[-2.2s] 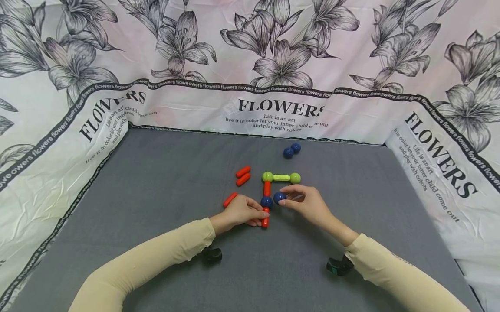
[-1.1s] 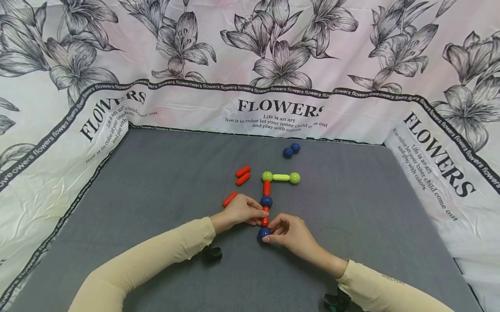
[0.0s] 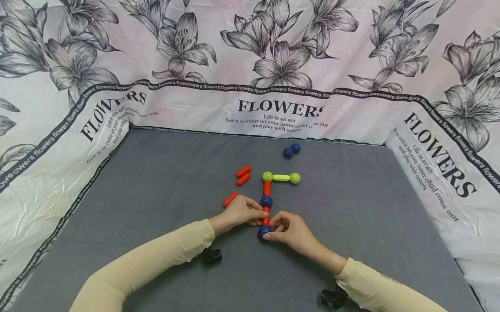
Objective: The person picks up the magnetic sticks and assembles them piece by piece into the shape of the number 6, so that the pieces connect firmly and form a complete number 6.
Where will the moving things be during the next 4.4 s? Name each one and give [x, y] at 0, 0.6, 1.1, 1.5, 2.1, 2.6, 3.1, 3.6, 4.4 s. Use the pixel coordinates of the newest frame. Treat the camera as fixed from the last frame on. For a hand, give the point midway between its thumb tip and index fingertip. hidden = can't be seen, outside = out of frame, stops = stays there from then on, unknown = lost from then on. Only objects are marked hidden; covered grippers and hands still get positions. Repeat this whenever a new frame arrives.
red magnetic stick: [243, 179] [243, 179] [243, 179] [243, 179] [243, 180] [244, 179] [244, 180] [243, 180] [254, 170]
left hand: [270, 214] [268, 215] [264, 227] [267, 231] stops
right hand: [271, 231] [273, 227] [279, 196] [262, 181] [246, 178] [244, 179] [244, 181] [243, 179] [254, 171]

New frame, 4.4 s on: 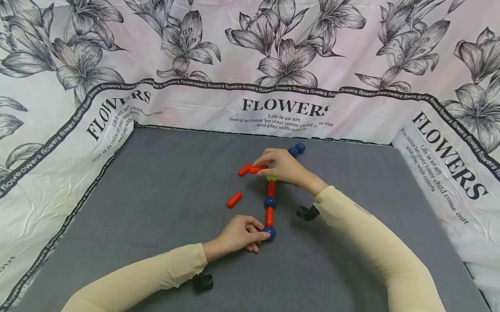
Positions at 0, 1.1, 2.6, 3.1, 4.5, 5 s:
red magnetic stick: [259, 170] [286, 197] [286, 204] stops
right hand: [258, 171] [285, 198] [286, 204] [286, 204] [276, 182] [253, 166]

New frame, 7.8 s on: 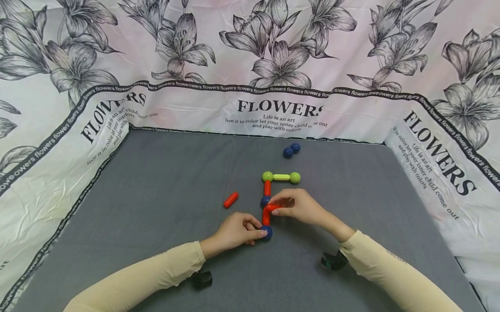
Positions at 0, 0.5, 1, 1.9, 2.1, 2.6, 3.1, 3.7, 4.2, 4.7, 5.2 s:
red magnetic stick: [274, 208] [284, 231] [282, 234] stops
blue magnetic ball: [287, 153] [287, 153] [287, 153] [287, 153] [287, 153] [287, 153] [287, 153] [287, 153] [287, 154] [289, 155] [297, 185]
left hand: [268, 231] [268, 231] [268, 231] [268, 229] [268, 218] [284, 201] stops
right hand: [274, 208] [282, 232] [280, 234] [284, 230] [290, 213] [302, 161] [294, 150] [290, 151] [289, 152] [292, 154] [299, 184]

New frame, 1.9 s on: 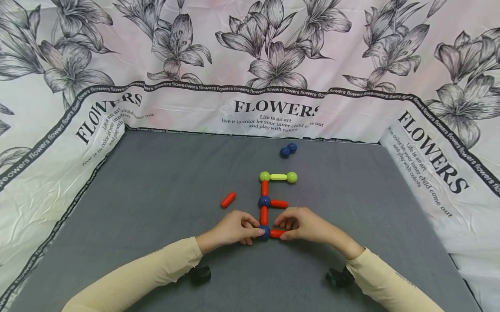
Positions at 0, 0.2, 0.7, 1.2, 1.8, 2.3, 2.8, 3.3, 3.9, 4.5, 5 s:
blue magnetic ball: [284, 153] [284, 153] [284, 153] [284, 153] [284, 153] [284, 154] [286, 155] [293, 185] [296, 201] stops
left hand: [265, 228] [265, 218] [281, 201] stops
right hand: [281, 230] [287, 213] [299, 161] [290, 150] [286, 151] [286, 152] [289, 154] [295, 184] [299, 200] stops

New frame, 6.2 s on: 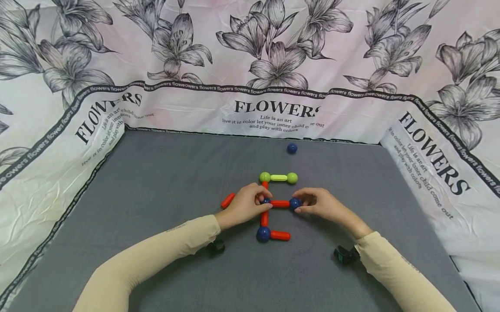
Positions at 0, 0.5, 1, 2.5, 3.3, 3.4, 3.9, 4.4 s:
red magnetic stick: [227, 201] [227, 201] [227, 201] [230, 200] [260, 185] [266, 186] [291, 191] [302, 206]
left hand: [276, 202] [268, 220] [267, 230] [268, 232] [268, 232] [268, 232] [268, 218] [286, 199]
right hand: [297, 204] [275, 189] [237, 195] [231, 200] [261, 187] [266, 187] [292, 191] [302, 203]

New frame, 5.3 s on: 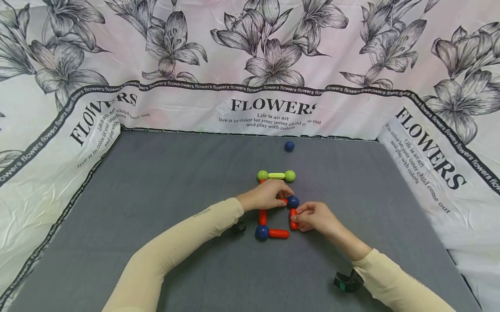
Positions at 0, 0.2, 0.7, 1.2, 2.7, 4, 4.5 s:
blue magnetic ball: [289, 146] [289, 146] [289, 146] [289, 146] [289, 146] [292, 150] [302, 175]
left hand: [294, 200] [293, 200] [293, 200] [293, 201] [285, 230] [277, 234] [277, 234]
right hand: [296, 216] [296, 215] [295, 215] [296, 215] [298, 147] [296, 149] [305, 175]

